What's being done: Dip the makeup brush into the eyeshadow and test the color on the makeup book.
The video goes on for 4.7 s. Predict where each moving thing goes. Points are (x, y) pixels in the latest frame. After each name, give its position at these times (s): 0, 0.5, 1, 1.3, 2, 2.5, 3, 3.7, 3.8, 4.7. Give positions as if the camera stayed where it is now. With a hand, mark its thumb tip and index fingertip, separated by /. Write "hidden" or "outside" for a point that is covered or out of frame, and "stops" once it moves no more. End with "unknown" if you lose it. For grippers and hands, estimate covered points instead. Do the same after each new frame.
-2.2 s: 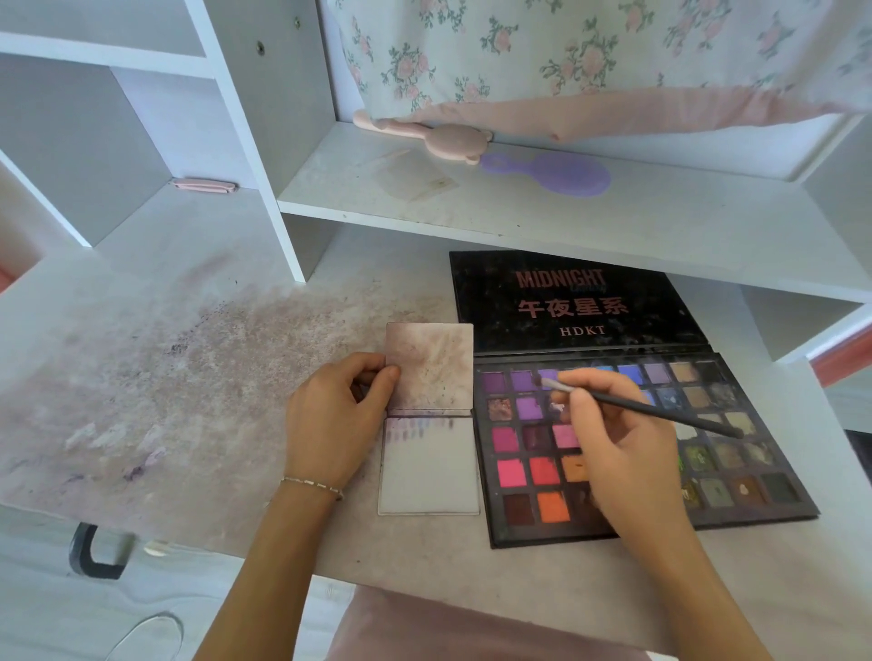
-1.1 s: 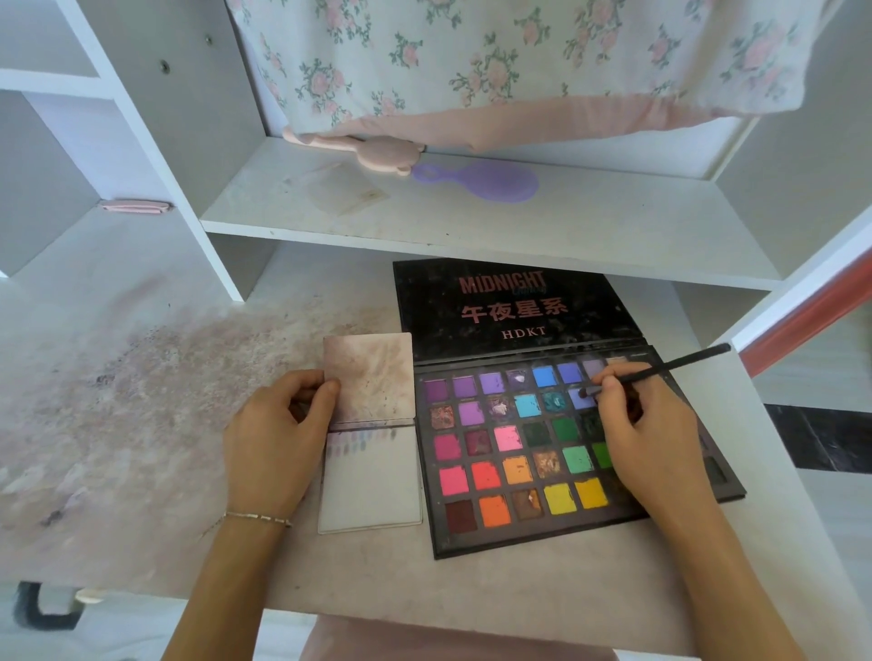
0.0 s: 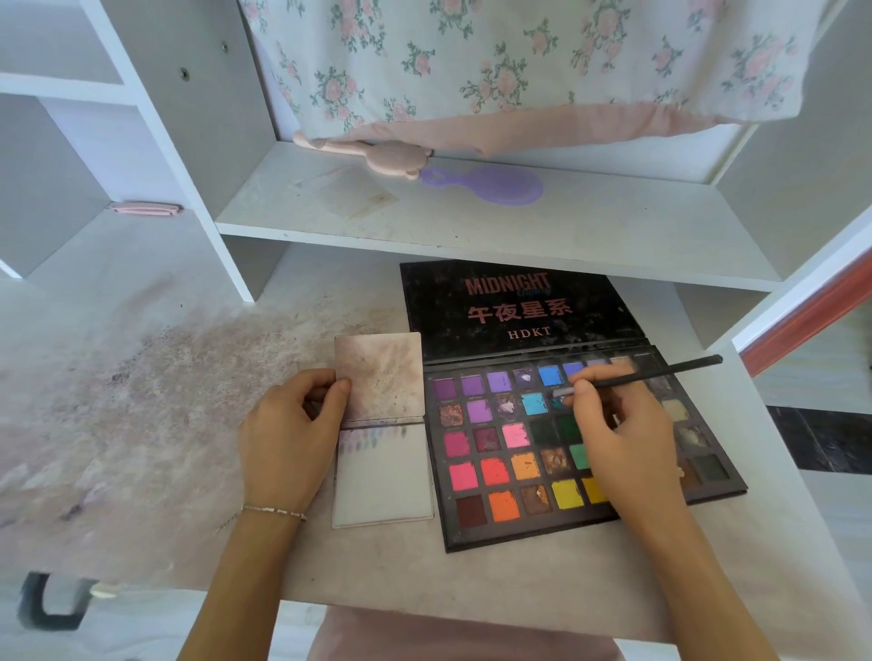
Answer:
thin black makeup brush: (636, 376) (454, 422) (446, 427) (444, 426) (445, 428) (443, 427) (443, 425) (634, 386) (669, 376) (685, 369)
right hand: (572, 381)/(568, 385) (404, 429)/(404, 436) (399, 433)/(396, 434) (399, 432)/(399, 433) (397, 434)/(396, 435) (398, 434)/(397, 435) (397, 431)/(399, 434) (571, 382)/(556, 380) (612, 376)/(591, 377) (637, 373)/(623, 374)

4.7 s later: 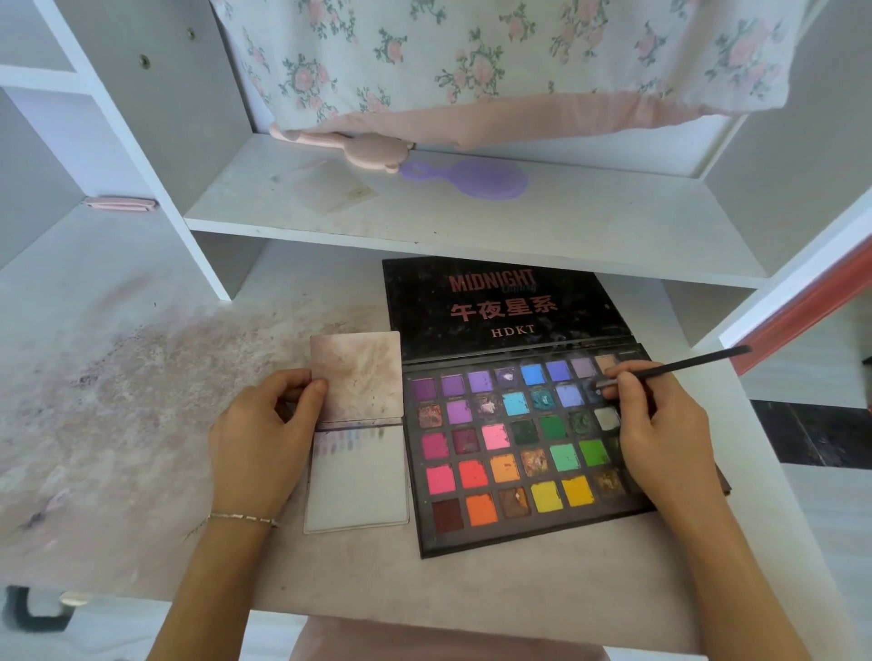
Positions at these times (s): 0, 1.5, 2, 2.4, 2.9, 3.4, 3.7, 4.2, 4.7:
thin black makeup brush: (669, 368) (502, 409) (433, 422) (428, 424) (428, 424) (427, 424) (469, 407) (622, 404) (706, 380)
right hand: (621, 373)/(607, 373) (449, 416)/(443, 415) (382, 430)/(381, 434) (380, 431)/(379, 431) (379, 432)/(378, 432) (380, 432)/(379, 431) (413, 411)/(405, 418) (554, 388)/(544, 385) (653, 376)/(639, 374)

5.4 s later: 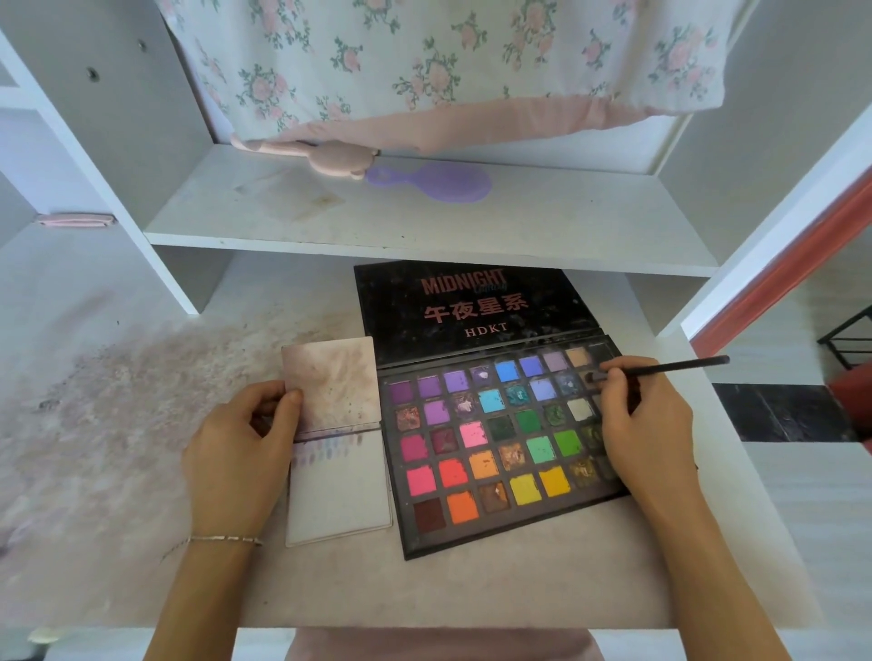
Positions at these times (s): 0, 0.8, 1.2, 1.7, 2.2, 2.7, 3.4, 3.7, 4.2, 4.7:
thin black makeup brush: (657, 368) (471, 427) (419, 433) (417, 434) (417, 431) (418, 431) (428, 426) (538, 404) (698, 370) (680, 370)
right hand: (609, 368)/(600, 373) (415, 427)/(414, 434) (372, 442)/(371, 451) (371, 444)/(367, 449) (373, 441)/(369, 442) (372, 440)/(371, 443) (384, 433)/(381, 437) (480, 393)/(465, 391) (648, 361)/(634, 356) (637, 364)/(624, 366)

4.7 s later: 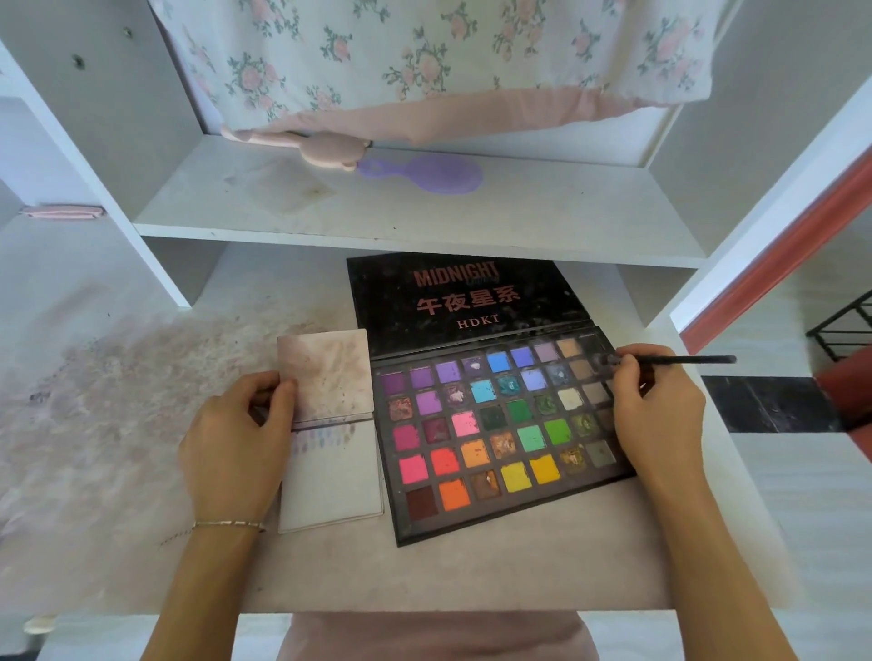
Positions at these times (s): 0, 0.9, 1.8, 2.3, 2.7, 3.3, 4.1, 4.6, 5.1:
thin black makeup brush: (668, 360) (609, 367) (415, 419) (415, 422) (415, 419) (415, 421) (497, 415) (479, 417) (477, 421)
right hand: (627, 354)/(613, 356) (550, 360)/(540, 362) (370, 429)/(364, 434) (371, 431)/(365, 432) (369, 429)/(366, 431) (368, 432)/(365, 431) (443, 404)/(431, 404) (431, 420)/(426, 431) (429, 425)/(423, 439)

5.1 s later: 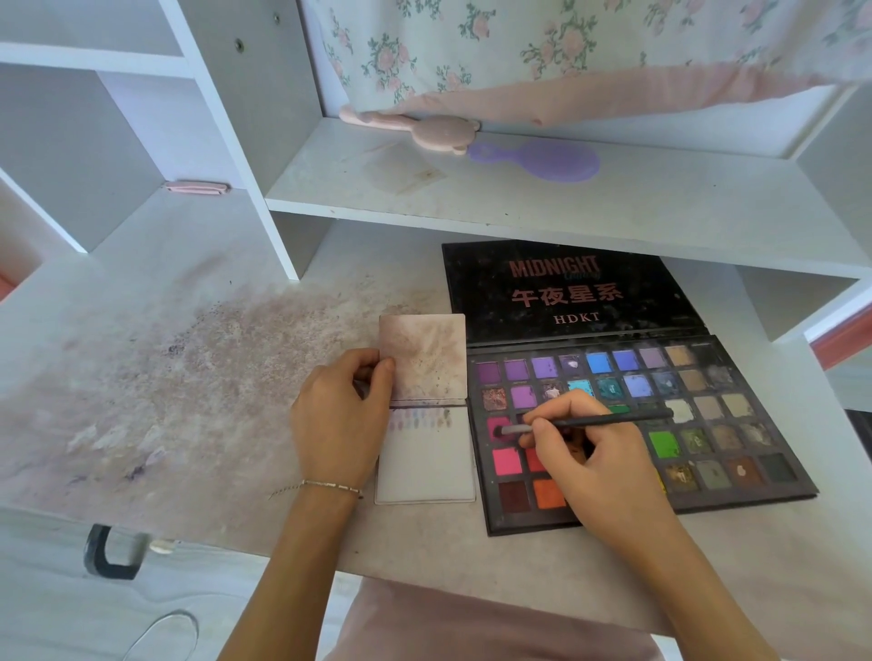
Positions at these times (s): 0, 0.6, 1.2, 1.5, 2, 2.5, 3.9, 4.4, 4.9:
thin black makeup brush: (583, 421) (590, 420) (465, 428) (455, 429) (453, 431) (452, 429) (622, 402) (614, 404) (624, 403)
left hand: (384, 353)/(386, 356) (386, 355)/(389, 364) (386, 361)/(387, 370) stops
right hand: (528, 419)/(524, 432) (530, 415)/(525, 425) (420, 435)/(415, 440) (411, 435)/(405, 442) (410, 438)/(404, 443) (411, 437)/(404, 440) (559, 407)/(553, 415) stops

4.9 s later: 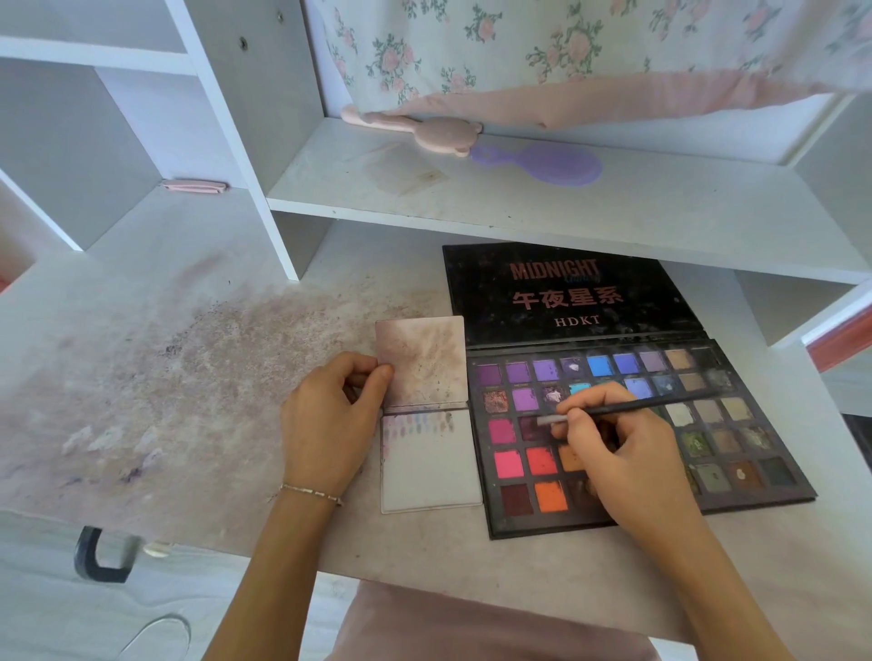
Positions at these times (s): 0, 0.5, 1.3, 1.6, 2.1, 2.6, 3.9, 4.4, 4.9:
thin black makeup brush: (627, 406) (624, 409) (466, 426) (464, 427) (463, 426) (463, 424) (619, 400) (648, 391) (635, 395)
right hand: (561, 409)/(553, 420) (556, 405)/(549, 423) (421, 438)/(414, 438) (418, 439)/(411, 439) (418, 439)/(412, 438) (418, 435)/(411, 437) (552, 387)/(540, 384) (593, 396)/(582, 411) (581, 401)/(573, 415)

